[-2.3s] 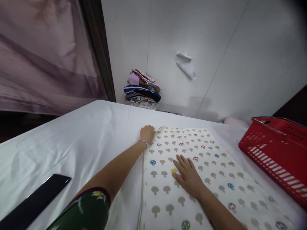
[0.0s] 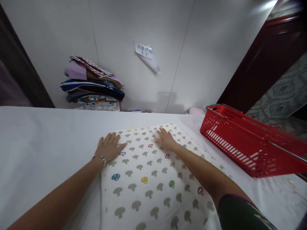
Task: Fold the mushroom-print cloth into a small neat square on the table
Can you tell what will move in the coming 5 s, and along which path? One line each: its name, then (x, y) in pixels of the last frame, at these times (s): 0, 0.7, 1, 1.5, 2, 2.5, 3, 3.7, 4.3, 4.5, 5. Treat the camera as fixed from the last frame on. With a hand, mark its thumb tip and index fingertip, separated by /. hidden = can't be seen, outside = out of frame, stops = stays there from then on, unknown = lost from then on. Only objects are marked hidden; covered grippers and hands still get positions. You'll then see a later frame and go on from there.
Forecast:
mushroom-print cloth: (161, 169) (161, 169) (161, 169) (161, 169) (166, 177) (164, 178) (164, 177) (164, 173) (158, 172) stops
left hand: (124, 144)/(119, 135) (125, 144)/(119, 136) (122, 144)/(120, 137) (96, 160)/(96, 154) (99, 168)/(99, 173) (99, 181)/(98, 186) (101, 187)/(96, 194) (95, 172)/(94, 168) (96, 171)/(95, 171) (105, 175)/(107, 169) (108, 183)/(111, 176)
right hand: (156, 138)/(157, 131) (168, 131)/(170, 127) (147, 205)/(142, 180) outside outside outside/(114, 221) (110, 225)/(114, 225) outside outside outside outside

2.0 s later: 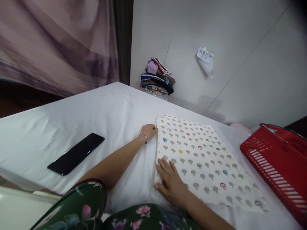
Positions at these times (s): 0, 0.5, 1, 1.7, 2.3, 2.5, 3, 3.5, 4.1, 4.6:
mushroom-print cloth: (198, 155) (196, 155) (196, 154) (196, 154) (191, 150) (193, 151) (193, 151) (193, 151) (193, 153) (194, 154)
left hand: (158, 128)/(156, 132) (158, 135)/(155, 137) (158, 138)/(154, 140) (156, 129)/(154, 128) (157, 129)/(154, 129) (162, 133)/(161, 131) (164, 137)/(164, 136) (154, 193)/(168, 189) (154, 185)/(168, 185) (155, 183)/(167, 182)
right hand: (156, 186)/(155, 166) (157, 157)/(162, 157) (162, 156)/(162, 159) (155, 162)/(159, 161) (146, 187)/(150, 168) (149, 199)/(150, 176) (166, 199)/(159, 182) (207, 202)/(195, 186) (255, 202)/(246, 186) (257, 202)/(251, 190)

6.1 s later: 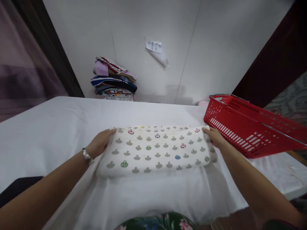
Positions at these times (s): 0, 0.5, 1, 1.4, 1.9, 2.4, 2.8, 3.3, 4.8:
mushroom-print cloth: (159, 148) (156, 143) (156, 143) (155, 141) (155, 141) (155, 141) (157, 143) (164, 137) (154, 135)
left hand: (117, 130)/(119, 131) (121, 124)/(121, 129) (123, 126)/(121, 125) (134, 135)/(133, 126) (131, 144)/(133, 136) (124, 160)/(130, 145) (111, 164)/(123, 151) (100, 135)/(100, 125) (132, 130)/(130, 123)
right hand: (203, 129)/(202, 130) (192, 122)/(192, 125) (190, 124)/(192, 126) (179, 129)/(180, 123) (183, 140)/(183, 132) (193, 152)/(190, 141) (201, 155)/(193, 145) (215, 135)/(214, 128) (187, 131)/(187, 124)

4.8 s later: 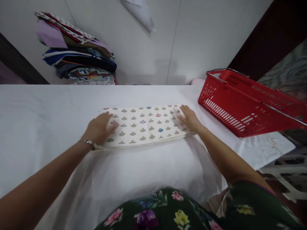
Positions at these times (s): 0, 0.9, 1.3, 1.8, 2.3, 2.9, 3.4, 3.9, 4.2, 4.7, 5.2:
mushroom-print cloth: (143, 125) (142, 123) (143, 122) (144, 122) (146, 125) (144, 129) (142, 128) (134, 126) stops
left hand: (114, 123)/(110, 114) (114, 145)/(117, 136) (109, 147)/(116, 136) (105, 146)/(114, 137) (98, 148)/(107, 138) (83, 142)/(86, 140) (91, 141)/(88, 139) (113, 136)/(110, 127) stops
right hand: (179, 117)/(180, 108) (192, 129)/(194, 130) (193, 126)/(194, 126) (193, 128)/(194, 127) (177, 137)/(175, 128) (152, 143)/(151, 131) (125, 153)/(126, 137) (128, 129)/(129, 118) (137, 115)/(140, 107) (149, 113)/(151, 107) (167, 108)/(171, 104)

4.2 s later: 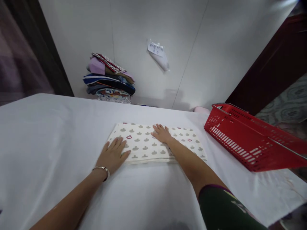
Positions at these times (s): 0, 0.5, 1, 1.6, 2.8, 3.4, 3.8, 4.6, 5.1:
mushroom-print cloth: (154, 142) (154, 142) (154, 142) (154, 142) (155, 153) stops
left hand: (128, 152)/(126, 142) (128, 152)/(126, 142) (128, 152)/(127, 141) (129, 152)/(127, 143) (104, 158)/(101, 160) (113, 157)/(109, 168) (111, 157)/(110, 161) (112, 155)/(111, 160) (114, 153)/(113, 158)
right hand: (152, 133)/(153, 126) (163, 133)/(164, 127) (178, 131)/(180, 127) (125, 137)/(127, 129) (115, 164)/(117, 158) (122, 153)/(121, 155) (122, 155)/(118, 153) (125, 152)/(122, 152) (122, 159)/(118, 160)

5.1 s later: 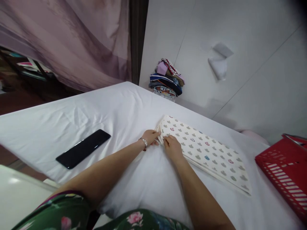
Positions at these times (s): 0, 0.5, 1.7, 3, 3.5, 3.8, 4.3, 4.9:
mushroom-print cloth: (200, 149) (199, 149) (198, 147) (194, 143) stops
left hand: (161, 133)/(159, 137) (159, 134)/(158, 136) (157, 135)/(157, 137) (156, 134)/(156, 133) (157, 134)/(156, 132) (157, 134)/(156, 132) (157, 134)/(156, 129) (157, 134)/(156, 129)
right hand: (165, 140)/(162, 139) (166, 139)/(164, 138) (191, 149)/(191, 152) (213, 155)/(214, 148) (209, 160)/(208, 153) (209, 164)/(206, 159) (197, 159)/(194, 157) (199, 163)/(195, 160)

